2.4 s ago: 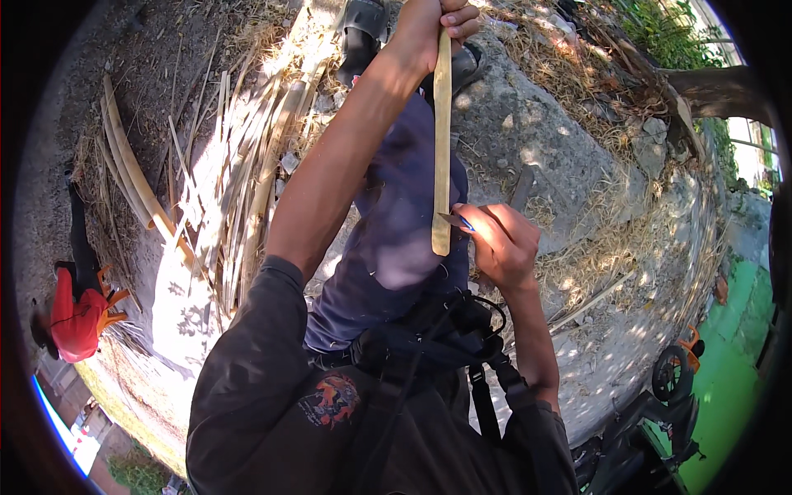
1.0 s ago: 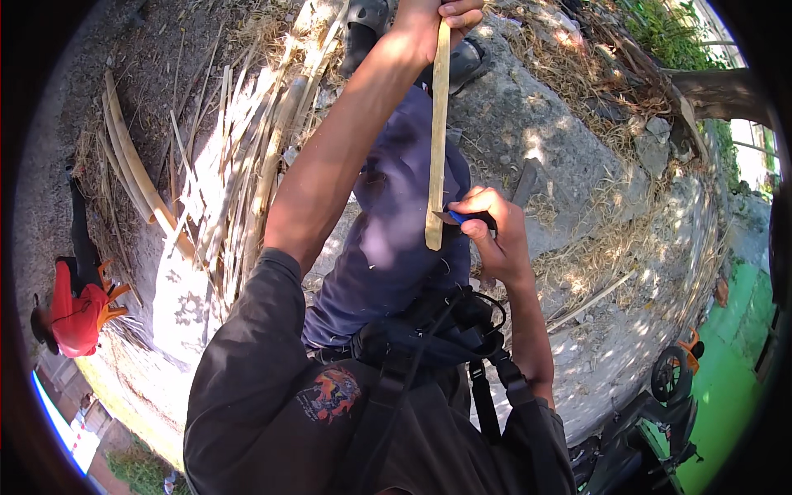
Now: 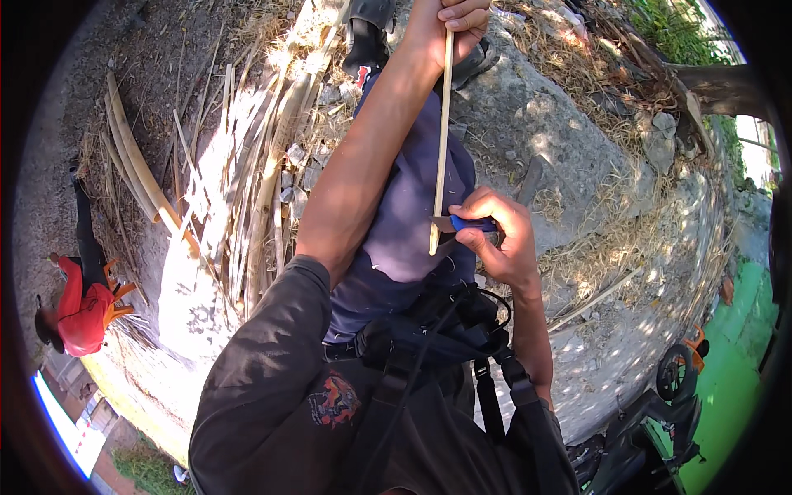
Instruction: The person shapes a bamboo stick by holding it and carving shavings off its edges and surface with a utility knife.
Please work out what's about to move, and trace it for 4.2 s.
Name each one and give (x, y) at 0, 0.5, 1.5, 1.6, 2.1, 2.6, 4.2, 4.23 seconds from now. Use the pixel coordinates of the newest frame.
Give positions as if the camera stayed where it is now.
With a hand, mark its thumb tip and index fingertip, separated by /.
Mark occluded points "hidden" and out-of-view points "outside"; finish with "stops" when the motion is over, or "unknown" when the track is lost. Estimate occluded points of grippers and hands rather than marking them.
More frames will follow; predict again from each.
blue utility knife: (462, 224) (456, 226) (464, 219) (464, 220) (468, 220) (460, 202) (470, 230) (468, 230)
right hand: (452, 235)/(462, 218) (445, 240)/(459, 219) (455, 235)/(465, 214) (455, 231)/(466, 212) (462, 227)/(473, 210) (445, 214)/(459, 192) (462, 242)/(470, 222) (461, 242)/(469, 222)

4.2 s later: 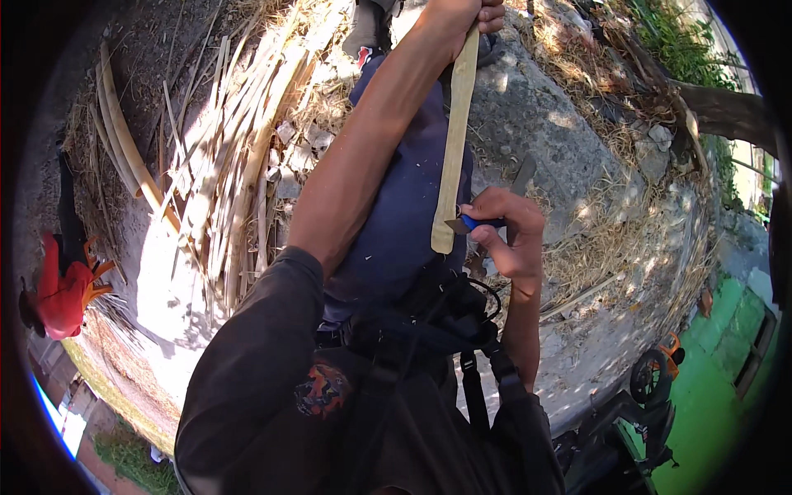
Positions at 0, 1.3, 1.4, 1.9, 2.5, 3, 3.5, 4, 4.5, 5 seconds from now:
flat bamboo stick: (460, 101) (464, 105) (464, 103) (461, 112) (553, 150) (535, 458) (481, 480) (471, 471) (468, 467) (472, 461)
blue utility knife: (470, 224) (474, 225) (473, 222) (466, 196) (597, 302) (528, 471) (469, 478) (437, 489) (456, 482) (461, 474)
left hand: outside outside outside outside/(490, 1) outside/(646, 12) (723, 427)/(715, 412) (633, 476)/(630, 460) (628, 467)/(622, 456) (640, 446)/(599, 467) (641, 439)/(626, 451)
right hand: (462, 236)/(471, 216) (464, 232)/(472, 212) (461, 229)/(470, 211) (456, 202)/(472, 188) (627, 314)/(594, 289) (541, 481)/(515, 454) (471, 489)/(458, 462) (433, 494)/(434, 473) (454, 493)/(448, 470) (459, 479)/(458, 460)

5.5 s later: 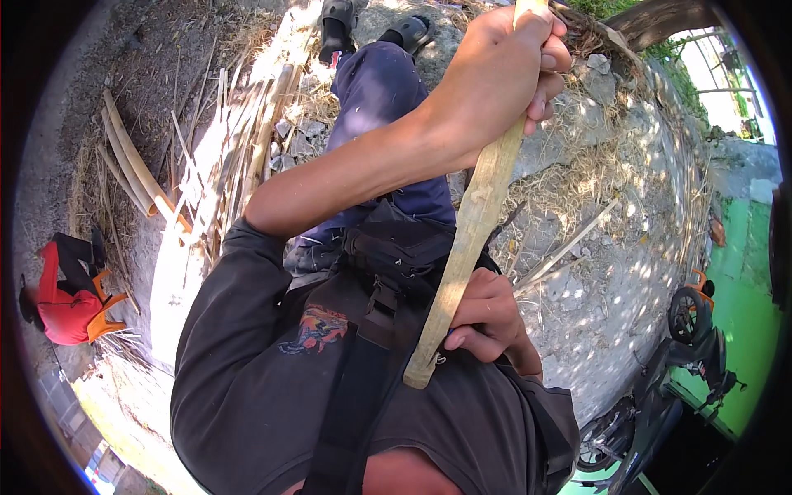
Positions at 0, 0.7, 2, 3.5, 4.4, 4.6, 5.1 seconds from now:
blue utility knife: (473, 271) (464, 298) (450, 326) (495, 220) (490, 242) (489, 247) (475, 255)
left hand: (550, 22)/(560, 52) (555, 36)/(552, 66) (542, 15)/(542, 52) (542, 23)/(544, 54) (550, 29)/(549, 56) (548, 28)/(545, 61) (543, 21)/(538, 56)
right hand: (443, 338)/(445, 323) (459, 291)/(457, 280) (439, 329)/(447, 312) (491, 215)/(483, 216) (440, 326)/(440, 308) (482, 255)/(469, 247) (471, 245)/(462, 239)

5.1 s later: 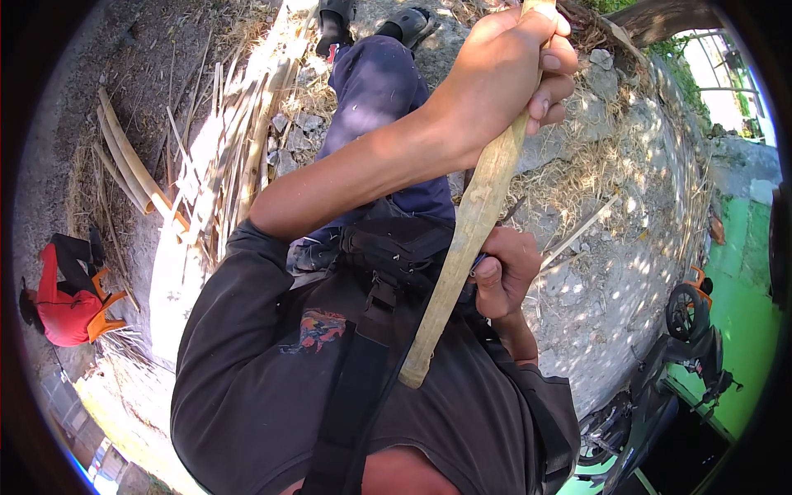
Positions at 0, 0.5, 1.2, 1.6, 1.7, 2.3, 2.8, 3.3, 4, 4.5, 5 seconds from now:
flat bamboo stick: (481, 208) (476, 205) (473, 204) (473, 204) (473, 204) (474, 205) (393, 196) (377, 195) (390, 211) (401, 199) (410, 202)
blue utility knife: (476, 265) hidden hidden (439, 337) (441, 338) (448, 356) (453, 370) (426, 356) (434, 349) (424, 345) (426, 341)
left hand: (554, 22)/(549, 61) (553, 19)/(547, 55) (546, 13)/(540, 58) (543, 8)/(546, 42) (542, 10)/(545, 40) (537, 14)/(539, 48) (389, 32)/(401, 44) (367, 49)/(372, 58) (382, 71)/(390, 82) (410, 58)/(414, 70) (419, 65)/(426, 77)
right hand: (472, 257)/(463, 247) (429, 345)/(434, 326) (426, 344)/(435, 325) (427, 344)/(439, 327) (427, 346)/(439, 328) (435, 355)/(431, 342) (448, 359)/(434, 347) (434, 348)/(417, 336) (434, 352)/(413, 328) (425, 368)/(414, 337) (424, 361)/(421, 331)

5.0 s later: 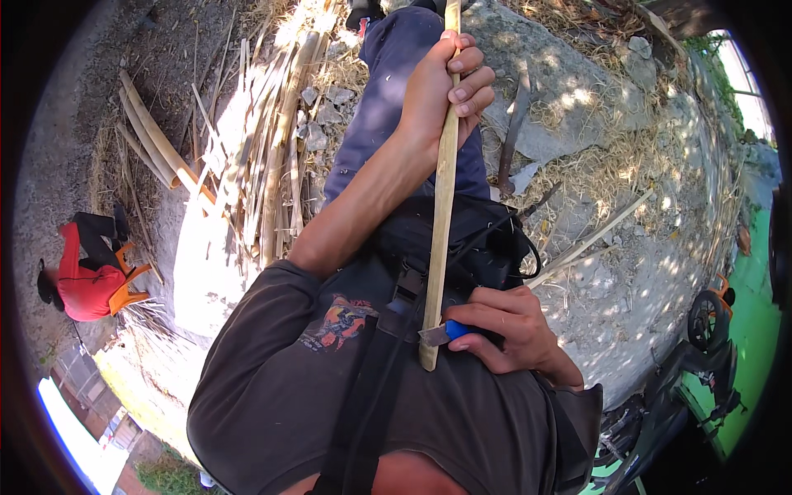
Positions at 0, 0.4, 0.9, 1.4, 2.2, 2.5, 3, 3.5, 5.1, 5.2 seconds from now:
flat bamboo stick: (445, 178) (437, 180) (438, 182) (438, 179) (434, 179) (433, 179) (444, 33) outside (467, 7) (466, 7)
blue utility knife: (454, 329) (460, 341) (460, 342) (458, 344) (451, 329) (450, 329) (587, 200) (561, 86) (512, 73) (512, 73)
right hand: (451, 350)/(450, 319) (458, 360)/(452, 330) (456, 355)/(453, 328) (454, 357)/(451, 329) (447, 348)/(446, 319) (446, 345)/(445, 312) (565, 191)/(552, 165) (534, 76)/(531, 86) (510, 62)/(501, 75) (509, 63)/(500, 75)

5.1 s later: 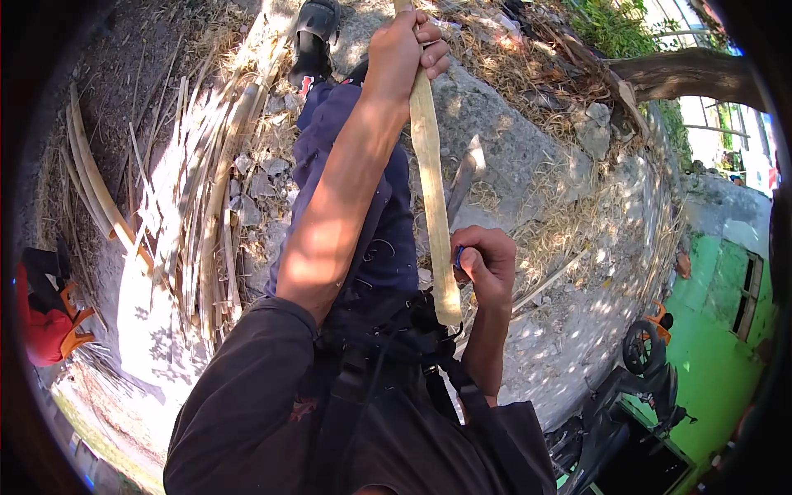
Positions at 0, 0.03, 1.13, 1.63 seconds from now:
flat bamboo stick: (424, 136) (424, 136) (432, 142) (437, 147)
blue utility knife: (459, 256) (459, 256) (476, 286) (457, 302)
left hand: (418, 10)/(424, 22) (418, 11)/(424, 22) (435, 21)/(442, 30) (439, 23)/(446, 34)
right hand: (459, 247)/(446, 252) (458, 247)/(445, 252) (467, 285)/(463, 272) (443, 289)/(442, 277)

